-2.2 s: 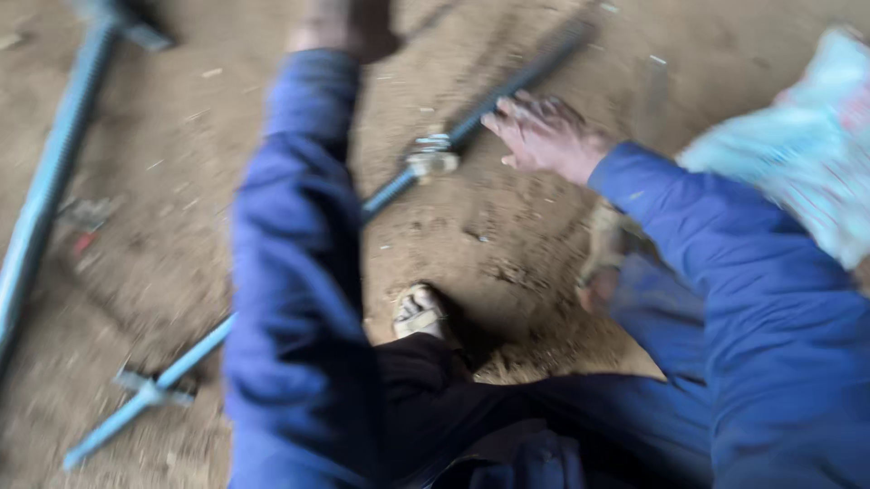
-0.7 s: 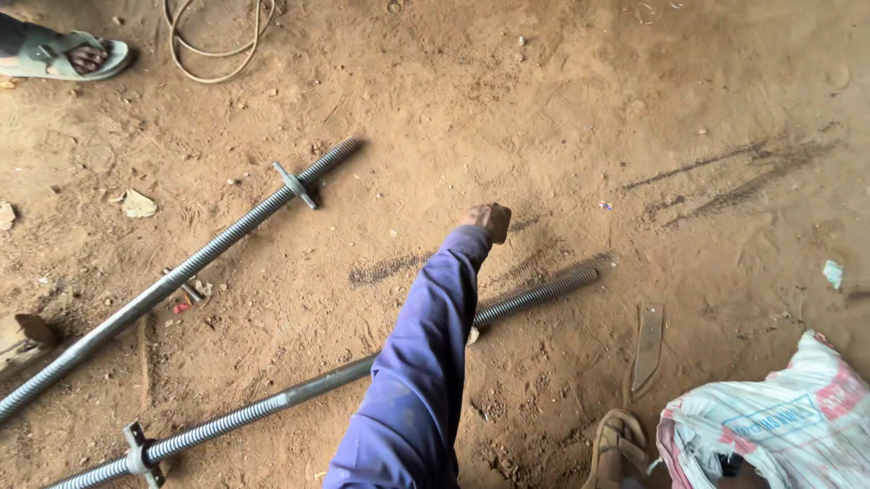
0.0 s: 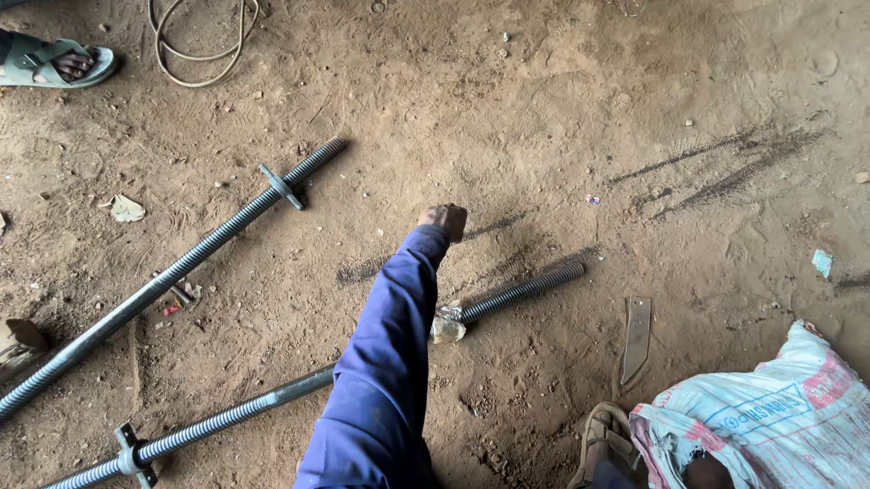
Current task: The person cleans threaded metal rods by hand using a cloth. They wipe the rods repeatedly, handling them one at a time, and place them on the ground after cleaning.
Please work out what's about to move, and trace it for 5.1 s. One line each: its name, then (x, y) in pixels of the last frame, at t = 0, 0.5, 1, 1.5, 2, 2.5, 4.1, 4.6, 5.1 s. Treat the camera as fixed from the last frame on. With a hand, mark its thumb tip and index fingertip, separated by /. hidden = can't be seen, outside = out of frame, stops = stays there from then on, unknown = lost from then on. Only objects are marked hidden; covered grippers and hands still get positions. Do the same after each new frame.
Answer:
metal wing nut: hidden hidden hidden (614, 331) (544, 374) (519, 354) (531, 321) (532, 285) (804, 174)
left hand: (458, 228)/(457, 229) (463, 229)/(465, 223) (466, 207)/(468, 208) (506, 219)/(502, 211) (450, 216)/(450, 208) (395, 185)/(339, 147) (150, 142)/(85, 127) (334, 138)/(276, 129) (476, 208)/(463, 156)
right hand: (676, 472)/(685, 473) (675, 474)/(685, 472) (706, 487)/(718, 479) (645, 333)/(641, 318) (547, 358)/(548, 360) (521, 353)/(526, 350) (532, 316)/(540, 307) (545, 281)/(555, 270) (823, 166)/(812, 172)

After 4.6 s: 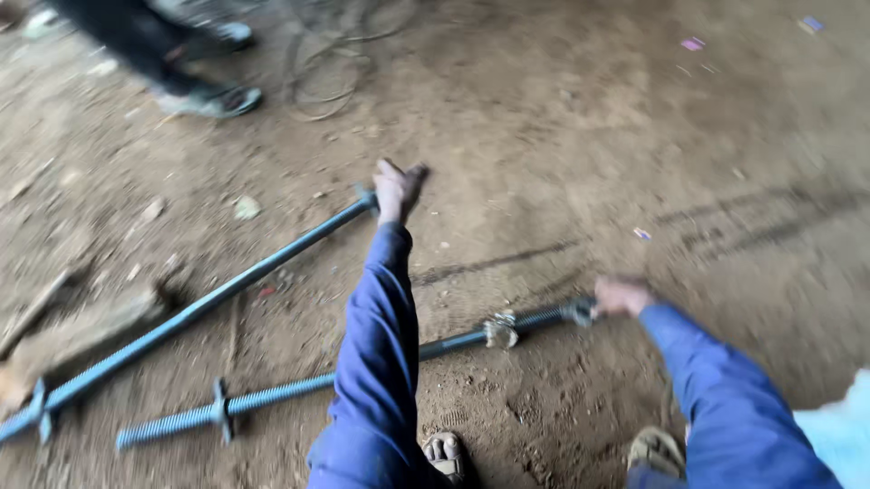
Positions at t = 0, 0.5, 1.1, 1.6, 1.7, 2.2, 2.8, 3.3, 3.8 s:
metal wing nut: (582, 311) (853, 216) (652, 324) (664, 312) (654, 317) (614, 309) (585, 336) (588, 329) (664, 289)
left hand: (424, 161)/(378, 153) (535, 231)/(526, 187) (528, 199)/(501, 181) (515, 216)/(487, 177) (504, 215)/(476, 182) (517, 219)/(494, 198) (514, 225)/(495, 207) (510, 229)/(494, 207) (484, 199)/(454, 181)
right hand: (595, 307)/(605, 299) outside/(861, 214) (664, 320)/(679, 325) (673, 299)/(686, 298) (666, 301)/(680, 298) (611, 303)/(637, 305) (588, 325)/(593, 324) (587, 320)/(601, 316) (668, 291)/(675, 287)

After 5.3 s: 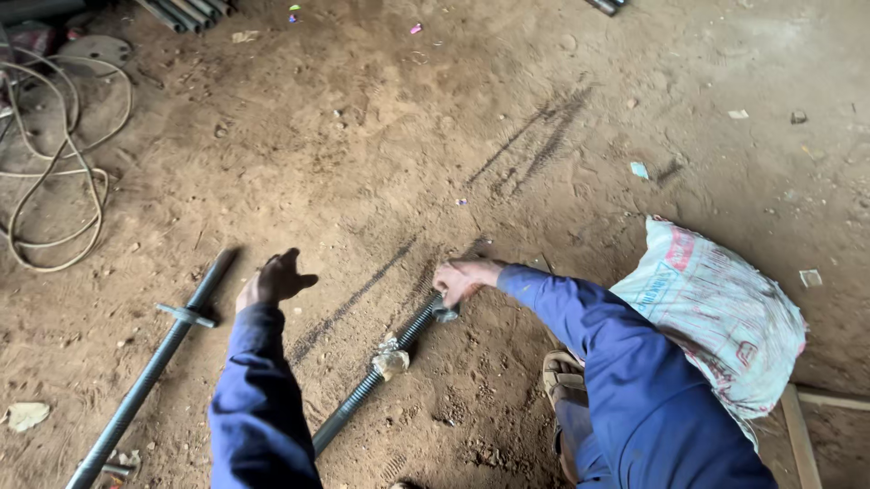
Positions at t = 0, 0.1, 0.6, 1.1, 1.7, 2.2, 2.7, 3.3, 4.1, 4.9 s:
threaded metal rod: (324, 436) (324, 436) (324, 436) (324, 436) (324, 436) (324, 436) (324, 436) (324, 436) (358, 390) (343, 438)
small dirty cloth: (390, 359) (390, 359) (390, 359) (390, 359) (395, 354) (401, 365) hidden hidden (391, 370) (403, 401)
metal wing nut: (446, 311) (438, 321) (473, 323) (503, 325) hidden hidden hidden hidden (531, 304) (522, 286)
left hand: (317, 278)/(297, 248) (320, 276)/(300, 248) (315, 280)/(296, 262) (350, 289)/(336, 264) (391, 371)/(389, 361) (389, 377)/(384, 362) (390, 375)/(388, 361) (403, 357)/(392, 349) (404, 383)/(405, 369) (412, 416)/(423, 400)
right hand: (445, 308)/(450, 293) (437, 316)/(441, 299) (480, 308)/(470, 303) (509, 327)/(495, 322) (500, 333)/(498, 340) (496, 333)/(503, 340) (494, 329)/(500, 334) (496, 329)/(498, 329) (531, 299)/(532, 294) (530, 290)/(527, 281)

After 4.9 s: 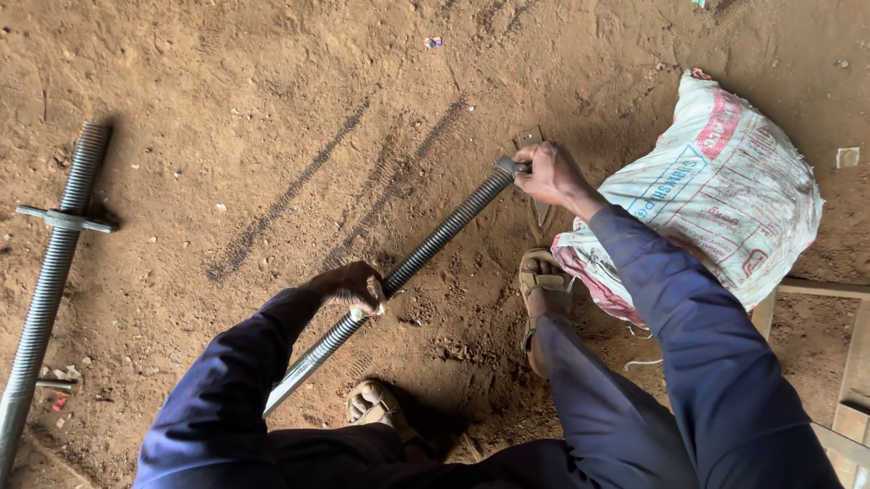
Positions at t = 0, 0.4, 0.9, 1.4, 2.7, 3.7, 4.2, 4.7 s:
threaded metal rod: (288, 383) (275, 403) (274, 405) (274, 400) (269, 394) (272, 386) (289, 355) (281, 363)
small dirty cloth: (367, 302) (366, 308) (364, 310) (361, 305) (353, 295) (346, 294) (339, 254) (312, 258)
metal wing nut: (511, 167) (522, 168) (520, 162) (515, 165) (490, 165) (471, 179) (457, 178) (462, 177)
left hand: (379, 313)/(391, 294) (375, 321)/(389, 307) (368, 324)/(383, 307) (369, 322)/(380, 309) (364, 306)/(376, 291) (354, 305)/(365, 291) (332, 253)/(327, 230) (300, 253)/(285, 237)
right hand: (520, 174)/(517, 160) (528, 189)/(507, 157) (518, 176)/(504, 159) (548, 133)/(523, 167) (527, 142)/(494, 164) (516, 161)/(476, 175) (484, 195)/(483, 197) (476, 201)/(482, 202)

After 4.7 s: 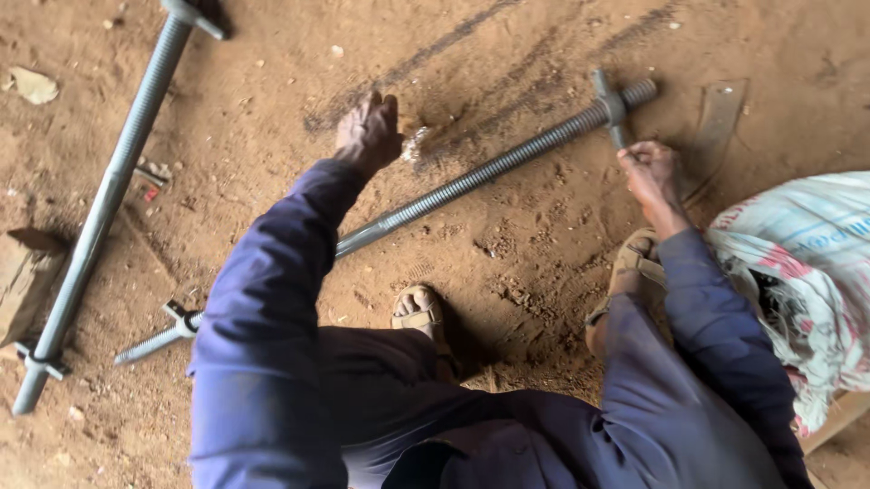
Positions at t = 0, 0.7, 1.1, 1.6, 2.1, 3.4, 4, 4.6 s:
threaded metal rod: (356, 240) (350, 249) (332, 254) (347, 249) (348, 240) (321, 248) stops
small dirty cloth: (413, 143) (392, 204) (381, 236) (383, 225) hidden hidden hidden hidden
left hand: (402, 132)/(391, 108) (379, 163)/(371, 143) (379, 261)/(378, 240) (382, 241)/(378, 229) (375, 232)/(370, 230) (350, 242)/(339, 243) stops
right hand: (613, 143)/(619, 146) (623, 143)/(629, 141) (625, 145)/(631, 140) (620, 140)/(628, 137) (607, 138)/(608, 144) (738, 210)/(722, 183) (622, 163)/(619, 103) (587, 140)/(589, 99)

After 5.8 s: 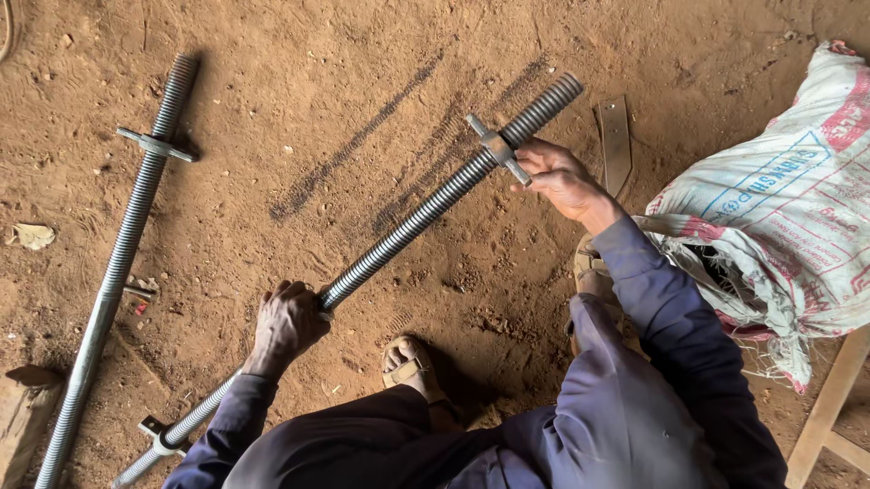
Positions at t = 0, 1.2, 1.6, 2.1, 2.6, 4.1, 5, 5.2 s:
threaded metal rod: (299, 322) (304, 330) (304, 324) (303, 324) (299, 319) (263, 324) (273, 316) (273, 316)
small dirty cloth: hidden (332, 322) (332, 319) (331, 316) hidden hidden (413, 292) (407, 266)
metal wing nut: (499, 148) (509, 167) (493, 170) (489, 172) (460, 154) stops
left hand: (322, 309)/(312, 312) (328, 316)/(322, 316) (327, 310)/(319, 311) (328, 309)/(318, 313) (326, 305)/(318, 307) (346, 245)/(349, 243) (415, 304)/(413, 283) (414, 278)/(409, 253)
right hand: (530, 182)/(511, 149) (536, 196)/(531, 199) (570, 200)/(556, 194) (525, 203)/(502, 171) (571, 254)/(552, 242) (537, 236)/(530, 227) (604, 342)/(598, 323) (599, 292)/(583, 273)

